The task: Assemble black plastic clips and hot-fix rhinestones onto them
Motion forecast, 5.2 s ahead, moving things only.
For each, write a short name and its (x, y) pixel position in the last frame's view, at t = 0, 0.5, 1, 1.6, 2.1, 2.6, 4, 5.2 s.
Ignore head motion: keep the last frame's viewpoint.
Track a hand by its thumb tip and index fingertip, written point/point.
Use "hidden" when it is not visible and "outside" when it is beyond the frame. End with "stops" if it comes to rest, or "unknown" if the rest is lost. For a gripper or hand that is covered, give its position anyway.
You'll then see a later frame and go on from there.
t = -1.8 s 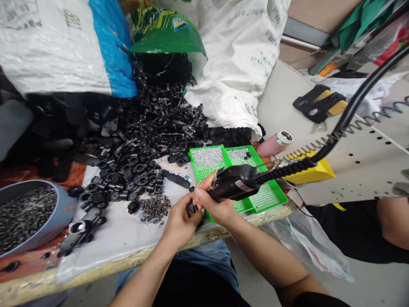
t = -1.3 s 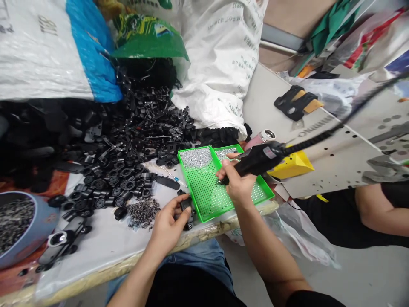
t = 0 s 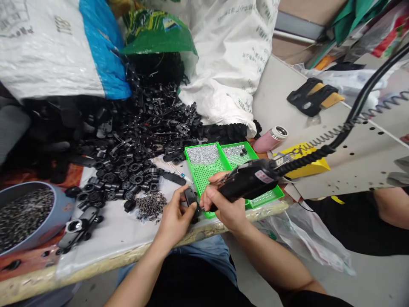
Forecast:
black electric screwdriver: (246, 182) (234, 202) (256, 186) (259, 189) (230, 167) (235, 166) (254, 172) (236, 171)
left hand: (195, 203)/(188, 187) (195, 204)/(189, 186) (198, 208)/(192, 192) (197, 208)/(194, 191) (195, 210)/(194, 191) (195, 209)/(195, 192) (193, 204)/(192, 201) (196, 207)/(195, 194)
right hand: (206, 188)/(212, 181) (191, 207)/(200, 202) (220, 189)/(225, 185) (219, 190)/(225, 185) (194, 173)/(201, 168) (196, 171)/(203, 166) (203, 180)/(211, 172) (197, 176)/(203, 171)

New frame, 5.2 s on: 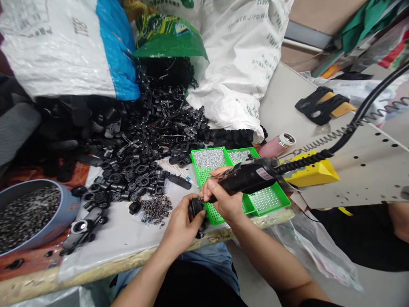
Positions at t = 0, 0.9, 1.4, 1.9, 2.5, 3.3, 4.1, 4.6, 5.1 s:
black electric screwdriver: (248, 177) (230, 182) (283, 156) (287, 165) (319, 142) (319, 142) (319, 142) (314, 138) (275, 142)
black plastic clip assembly: (197, 210) (196, 212) (196, 210) (197, 205) (163, 198) (167, 193) (175, 200) (195, 207) (195, 205)
left hand: (202, 211)/(201, 198) (201, 212)/(200, 200) (205, 219)/(195, 193) (203, 212)/(194, 190) (170, 209)/(151, 182) (173, 207)/(159, 180) (177, 212)/(174, 186) (203, 210)/(197, 199) (204, 207)/(196, 197)
right hand: (207, 181)/(213, 175) (195, 185)/(201, 191) (246, 159)/(252, 154) (250, 163)/(256, 158) (187, 169)/(184, 168) (173, 199)/(171, 186) (173, 205)/(181, 200) (279, 141)/(288, 137) (248, 143)/(251, 142)

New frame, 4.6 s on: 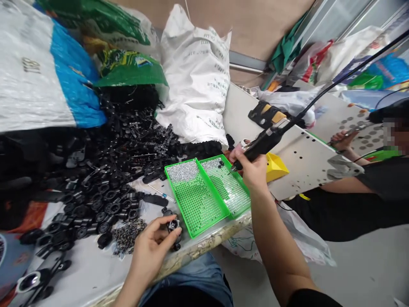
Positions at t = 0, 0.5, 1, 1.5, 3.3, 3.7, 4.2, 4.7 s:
black electric screwdriver: (261, 146) (235, 152) (249, 156) (206, 187) hidden hidden hidden hidden
black plastic clip assembly: (173, 228) (173, 225) (166, 222) (172, 228) outside outside hidden hidden
left hand: (180, 228)/(175, 218) (181, 226)/(175, 216) (160, 219)/(161, 209) (178, 230)/(175, 219) outside outside outside outside
right hand: (237, 151)/(244, 147) (214, 156)/(217, 154) (222, 155)/(228, 152) (172, 205)/(177, 193) unknown

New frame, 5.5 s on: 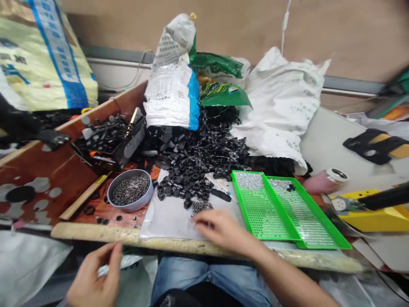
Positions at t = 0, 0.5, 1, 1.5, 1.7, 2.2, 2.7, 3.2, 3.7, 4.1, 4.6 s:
black clip base with knobbed arms: hidden hidden (206, 167) (200, 186) (198, 189) (208, 193) (209, 190) (200, 189) (208, 194) (214, 194) (214, 194)
left hand: (131, 241)/(128, 238) (197, 180)/(195, 175) (205, 167)/(205, 161) (201, 183)/(197, 177) (201, 187)/(195, 179) (211, 193)/(204, 181) (209, 190)/(200, 183) (201, 188)/(195, 180) (208, 191)/(203, 183) (216, 198)/(213, 190) (216, 199)/(214, 189)
right hand: (198, 226)/(191, 225) (204, 165)/(205, 168) (218, 175)/(214, 178) (211, 198)/(208, 200) (212, 198)/(209, 200) (220, 192)/(217, 193) (224, 197)/(216, 196) (218, 200)/(215, 200) (219, 193)/(216, 195) (221, 184)/(219, 186) (223, 187)/(221, 190)

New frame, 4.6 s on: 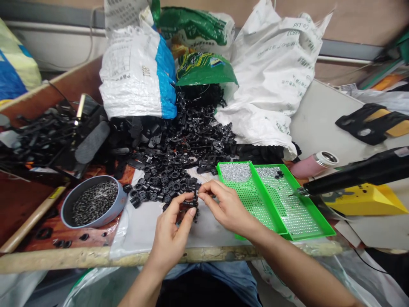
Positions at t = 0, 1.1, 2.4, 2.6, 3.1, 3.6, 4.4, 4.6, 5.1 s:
black clip base with knobbed arms: (190, 203) outside outside outside outside outside outside (48, 253) (205, 198)
wooden-handled hammer: (33, 218) (23, 255) outside outside outside outside (21, 227) (36, 220) (36, 220)
left hand: (193, 209)/(192, 195) outside outside outside outside outside outside (4, 270)/(12, 258) (128, 159)/(126, 152)
right hand: (201, 194)/(199, 197) (29, 242)/(33, 240) unknown

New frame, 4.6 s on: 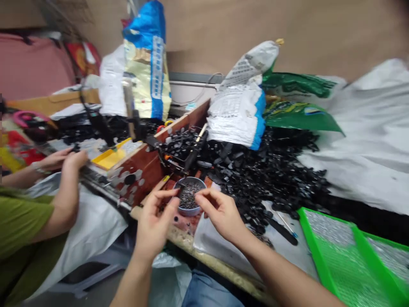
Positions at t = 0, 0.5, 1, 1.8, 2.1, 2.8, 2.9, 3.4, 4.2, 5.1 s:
black clip base with knobbed arms: (189, 205) (304, 229) (336, 248) (356, 258) (344, 252) (325, 248) (325, 247) (324, 246) (317, 241) (318, 243)
oblong black plastic cover: hidden hidden (281, 208) (306, 252) (315, 255) (310, 242) (311, 241) (312, 241) (309, 236) (310, 231)
left hand: (181, 201)/(179, 198) (218, 164)/(216, 159) (268, 200)/(272, 201) (315, 247)/(296, 233) (328, 249)/(304, 235) (321, 239)/(302, 222) (322, 238)/(302, 221) (321, 236)/(305, 219) (323, 236)/(306, 224) (329, 242)/(306, 233)
right hand: (197, 196)/(194, 199) (304, 229)/(296, 229) (340, 245)/(315, 234) (351, 257)/(341, 246) (341, 245)/(333, 240) (322, 239)/(318, 238) (321, 237)/(318, 237) (323, 237)/(316, 238) (315, 235)/(317, 238) (339, 183)/(342, 179)

